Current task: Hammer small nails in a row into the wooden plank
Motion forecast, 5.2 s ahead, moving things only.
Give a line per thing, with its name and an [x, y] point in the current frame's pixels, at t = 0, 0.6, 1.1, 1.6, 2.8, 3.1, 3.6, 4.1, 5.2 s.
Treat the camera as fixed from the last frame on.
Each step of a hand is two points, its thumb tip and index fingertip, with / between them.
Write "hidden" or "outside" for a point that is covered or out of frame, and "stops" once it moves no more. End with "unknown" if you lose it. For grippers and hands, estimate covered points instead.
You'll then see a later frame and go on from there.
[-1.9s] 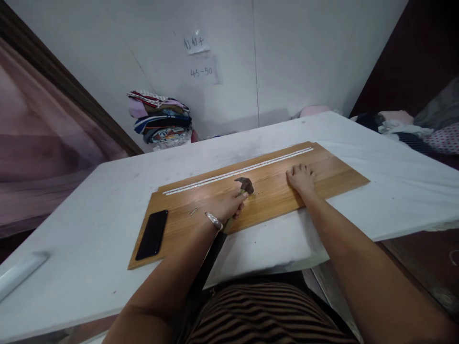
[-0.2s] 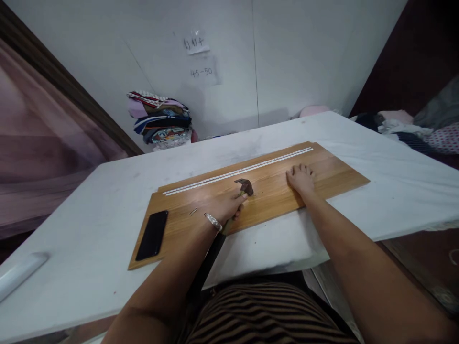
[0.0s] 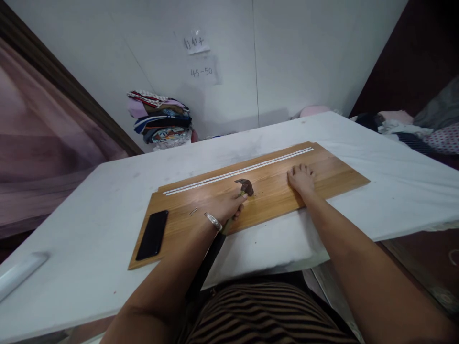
left hand: [247, 194]/[246, 201] [247, 195]/[246, 202] [248, 194]/[247, 201] [247, 193]/[247, 200] [249, 195]/[245, 202] [248, 193]/[247, 200] [249, 193]/[247, 200] [248, 193]/[247, 199] [245, 183]/[248, 193]

